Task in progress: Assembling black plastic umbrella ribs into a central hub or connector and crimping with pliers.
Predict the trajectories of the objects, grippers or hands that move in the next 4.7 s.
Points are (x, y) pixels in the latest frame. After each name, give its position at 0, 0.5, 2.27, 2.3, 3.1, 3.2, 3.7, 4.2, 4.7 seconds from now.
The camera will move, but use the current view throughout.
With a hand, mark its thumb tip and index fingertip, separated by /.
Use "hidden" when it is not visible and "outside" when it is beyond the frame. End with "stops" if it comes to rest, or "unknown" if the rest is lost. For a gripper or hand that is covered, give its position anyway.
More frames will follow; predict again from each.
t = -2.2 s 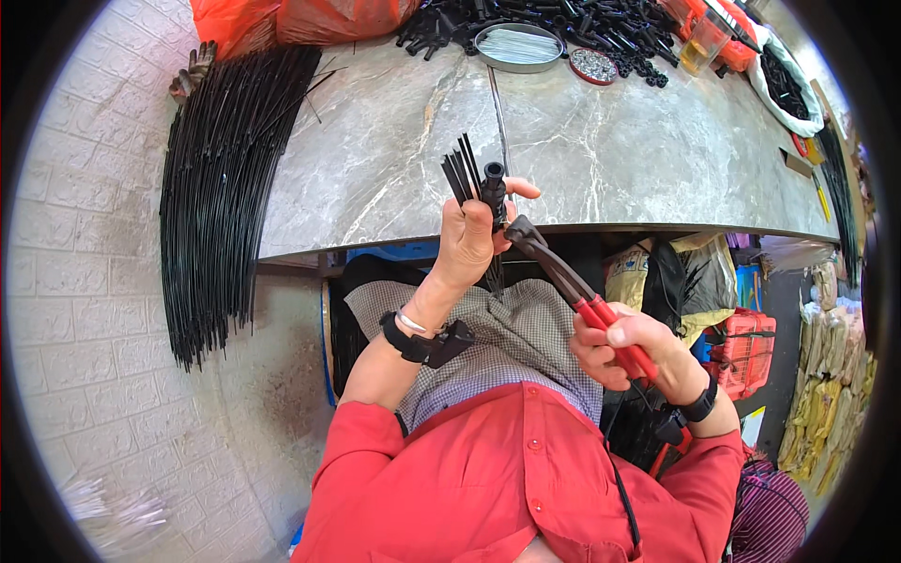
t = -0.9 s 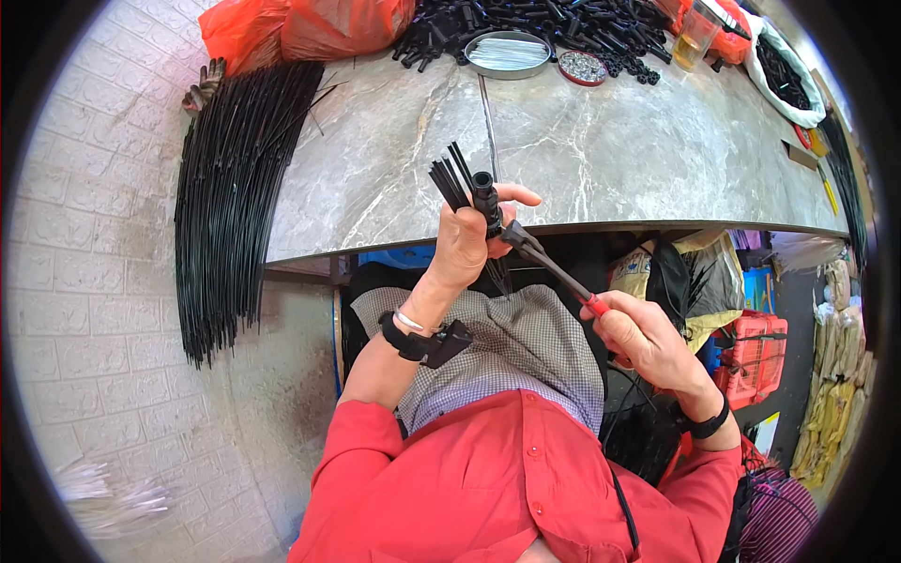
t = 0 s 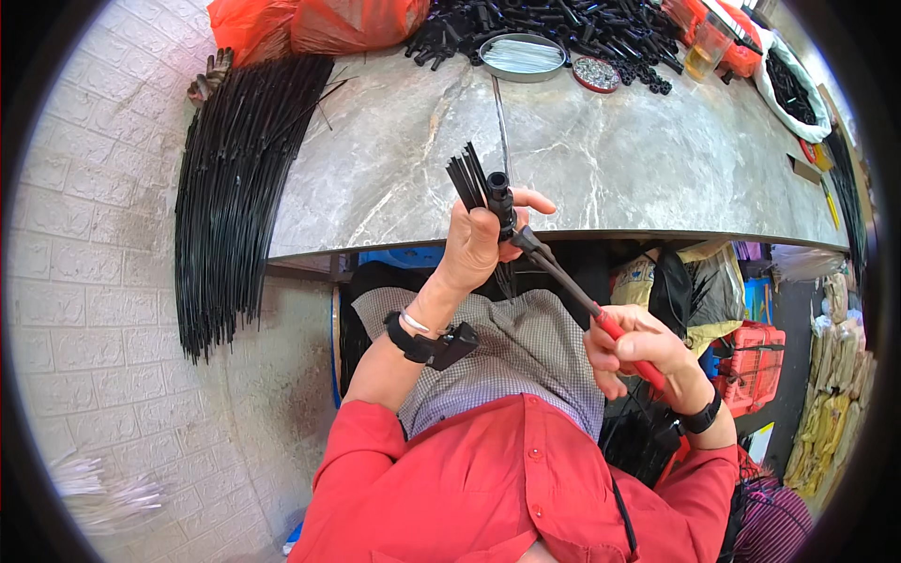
black umbrella rib bundle with runner: (496, 205) (500, 195) (488, 200) (488, 201) (485, 192) (486, 204) (482, 214) (482, 218) (480, 211)
red-handled pliers: (586, 301) (578, 279) (566, 291) (566, 291) (612, 193) (618, 180) (615, 169) stops
tiny silver metal cap: hidden hidden hidden hidden hidden hidden hidden (605, 77) (639, 92)
left hand: (471, 221)/(541, 210) (482, 201)/(540, 220) (464, 210)/(532, 226) (464, 211)/(532, 227) (460, 176)/(509, 194) (459, 184)/(499, 202) (462, 207)/(509, 219) (465, 215)/(508, 224) (463, 202)/(500, 213)
right hand: (620, 348)/(609, 357) (592, 321)/(590, 272) (590, 332)/(568, 314) (589, 332)/(568, 314) (620, 232)/(621, 197) (624, 214)/(624, 182) (613, 90)/(607, 86) (607, 78)/(603, 81) (646, 93)/(629, 78)

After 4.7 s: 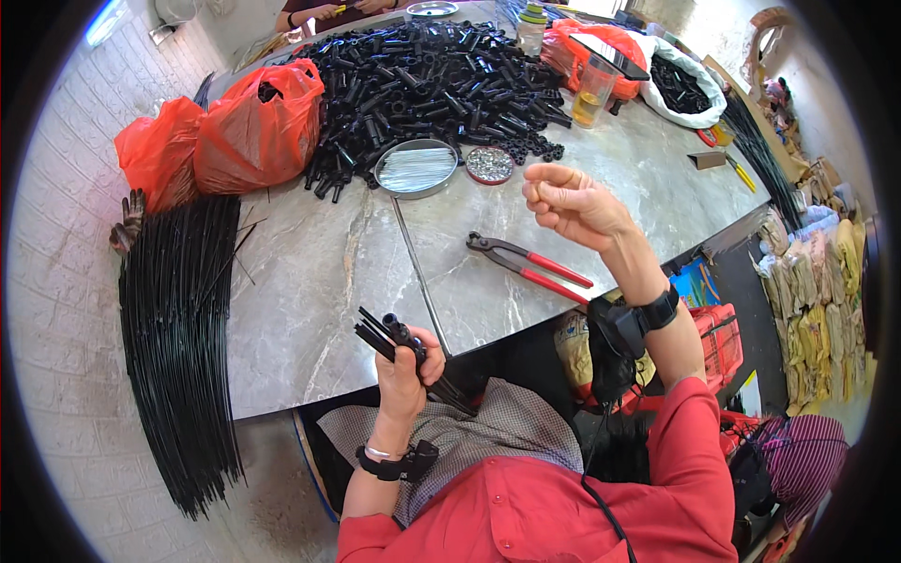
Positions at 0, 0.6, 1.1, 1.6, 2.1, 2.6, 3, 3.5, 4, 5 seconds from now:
black umbrella rib bundle with runner: (414, 352) (421, 391) (448, 437) (454, 430) (456, 410) (451, 410) (420, 419) (417, 402) (389, 371) (409, 404)
red-handled pliers: (529, 265) (529, 265) (529, 265) (529, 265) (529, 265) (529, 265) (529, 265) (524, 258) (487, 410) (494, 446)
tiny silver metal cap: (536, 187) (535, 339) (472, 438) (475, 431) (476, 410) (471, 414) hidden hidden hidden hidden
left hand: (398, 354)/(432, 344) (416, 410)/(454, 367) (446, 483)/(457, 373) (451, 474)/(462, 367) (455, 451)/(466, 350) (449, 446)/(467, 353) (396, 436)/(428, 366) (401, 416)/(433, 385) (359, 380)/(420, 354) (379, 431)/(448, 381)
right hand: (544, 187)/(524, 175) (549, 342)/(542, 315) (488, 436)/(487, 417) (489, 431)/(487, 412) (491, 410)/(487, 391) (482, 411)/(488, 389) (449, 418)/(457, 402) (533, 274)/(546, 245) (534, 426)/(503, 408) (535, 455)/(511, 450)

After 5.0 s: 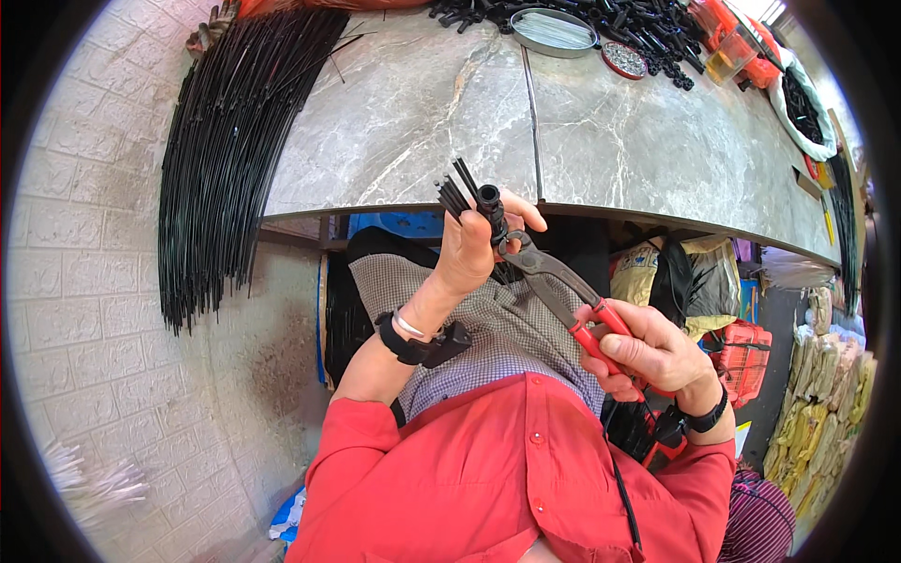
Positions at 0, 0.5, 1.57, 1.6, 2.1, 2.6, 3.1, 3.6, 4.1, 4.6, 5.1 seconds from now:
black umbrella rib bundle with runner: (491, 224) (489, 219) (492, 191) (489, 189) (291, 248) (477, 276) (572, 279) (665, 234) (589, 301) (589, 253) (606, 220)
red-handled pliers: (574, 304) (572, 314) (595, 256) (611, 239) (668, 151) (672, 161) stops
left hand: (456, 229)/(533, 227) (452, 220)/(533, 221) (461, 164)/(536, 178) (454, 162)/(533, 170) (303, 251)/(350, 206) (176, 289)/(204, 292) (250, 251)/(296, 268) (564, 388)/(583, 357) (626, 245)/(645, 137) (623, 163)/(652, 117) (623, 162)/(662, 133)
right hand: (607, 339)/(577, 328) (605, 336)/(573, 312) (608, 300)/(602, 276) (617, 284)/(611, 260) (677, 182)/(691, 151) (630, 311)/(629, 285) (691, 266)/(665, 267) (757, 181)/(740, 181) (561, 272)/(564, 268) (577, 219)/(577, 218) (575, 211)/(572, 211)

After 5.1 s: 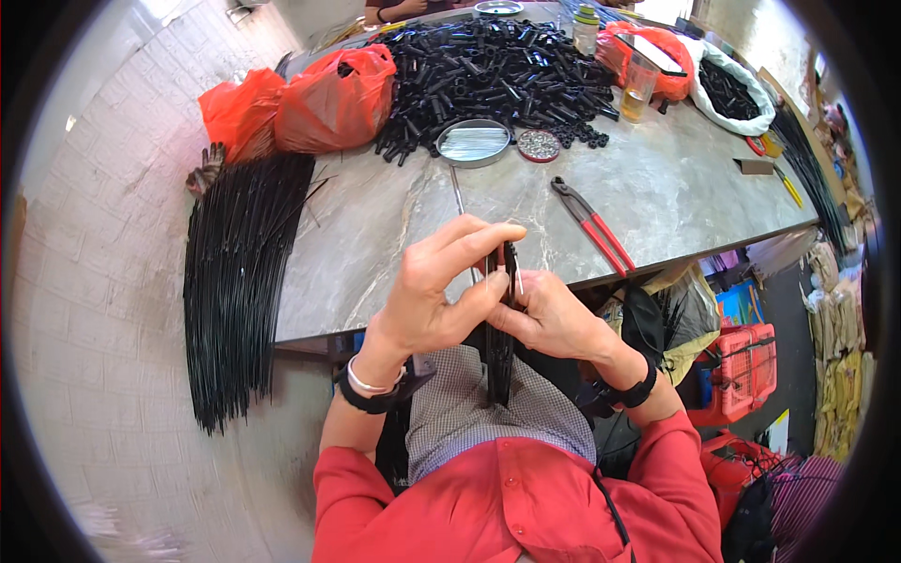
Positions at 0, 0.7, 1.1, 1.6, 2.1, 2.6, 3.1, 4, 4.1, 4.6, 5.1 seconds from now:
black umbrella rib bundle with runner: (501, 312) (466, 306) (461, 294) (466, 295) (472, 290) (472, 304) (479, 320) (472, 328) (473, 327) (460, 321) (479, 346)
small round black plastic hub: hidden hidden hidden hidden (596, 154) (600, 146) (613, 182) (610, 180) (611, 183) (602, 164) (494, 261)
left hand: (496, 269)/(518, 237) (465, 299)/(467, 257) (461, 303)/(459, 254) (464, 300)/(456, 253) (466, 298)/(455, 250) (456, 297)/(452, 253) (470, 305)/(462, 262) (458, 310)/(448, 268) (456, 308)/(448, 268) (463, 272)/(454, 230) (492, 272)/(483, 237)
right hand: (482, 310)/(488, 308) (608, 151)/(608, 139) (596, 156)/(598, 146) (622, 136)/(624, 134) (592, 139)/(593, 144) (600, 139)/(598, 141) (616, 174)/(612, 176) (615, 187)/(612, 173) (616, 191)/(612, 177) (608, 177)/(603, 161) (520, 279)/(513, 257)

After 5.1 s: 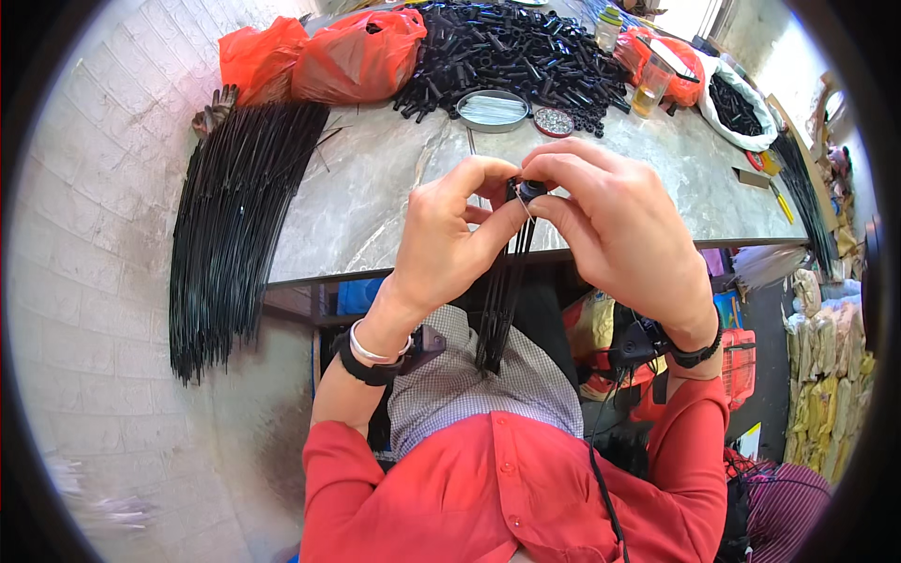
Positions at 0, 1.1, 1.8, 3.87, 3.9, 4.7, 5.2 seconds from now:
black umbrella rib bundle with runner: (505, 274) (470, 285) (471, 280) (478, 259) (478, 260) (494, 261) (490, 269)
small round black plastic hub: (531, 189) (470, 194) (448, 191) (437, 196) (437, 196) (461, 185) (463, 183)
left hand: (521, 207)/(516, 173) (455, 210)/(464, 180) (455, 202)/(453, 176) (411, 201)/(457, 191) (410, 203)/(456, 193) (453, 189)/(478, 174) (456, 189)/(474, 170)
right hand: (554, 207)/(548, 187) (484, 210)/(472, 177) (471, 211)/(462, 178) (471, 220)/(471, 215) (470, 221)/(471, 216) (484, 221)/(493, 205) (482, 216)/(489, 204)

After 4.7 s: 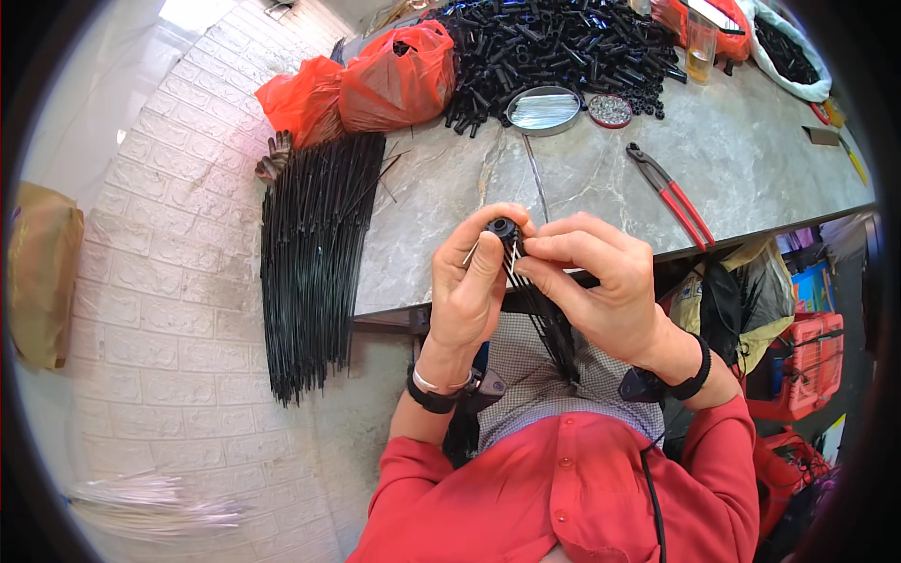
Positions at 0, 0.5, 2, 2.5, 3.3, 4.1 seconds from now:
black umbrella rib bundle with runner: (542, 307) (542, 313) (548, 327) (552, 317) (552, 311) (532, 333)
small round black plastic hub: (501, 229) (506, 224) (522, 234) (548, 224) (556, 216) (521, 244)
left hand: (491, 239)/(519, 211) (497, 235)/(516, 205) (534, 264)/(521, 209) (550, 252)/(557, 201) (549, 242)/(549, 196) (536, 267)/(537, 220)
right hand: (530, 264)/(536, 248) (529, 257)/(533, 246) (544, 281)/(539, 249) (565, 258)/(565, 236) (563, 261)/(561, 243) (531, 278)/(546, 269)

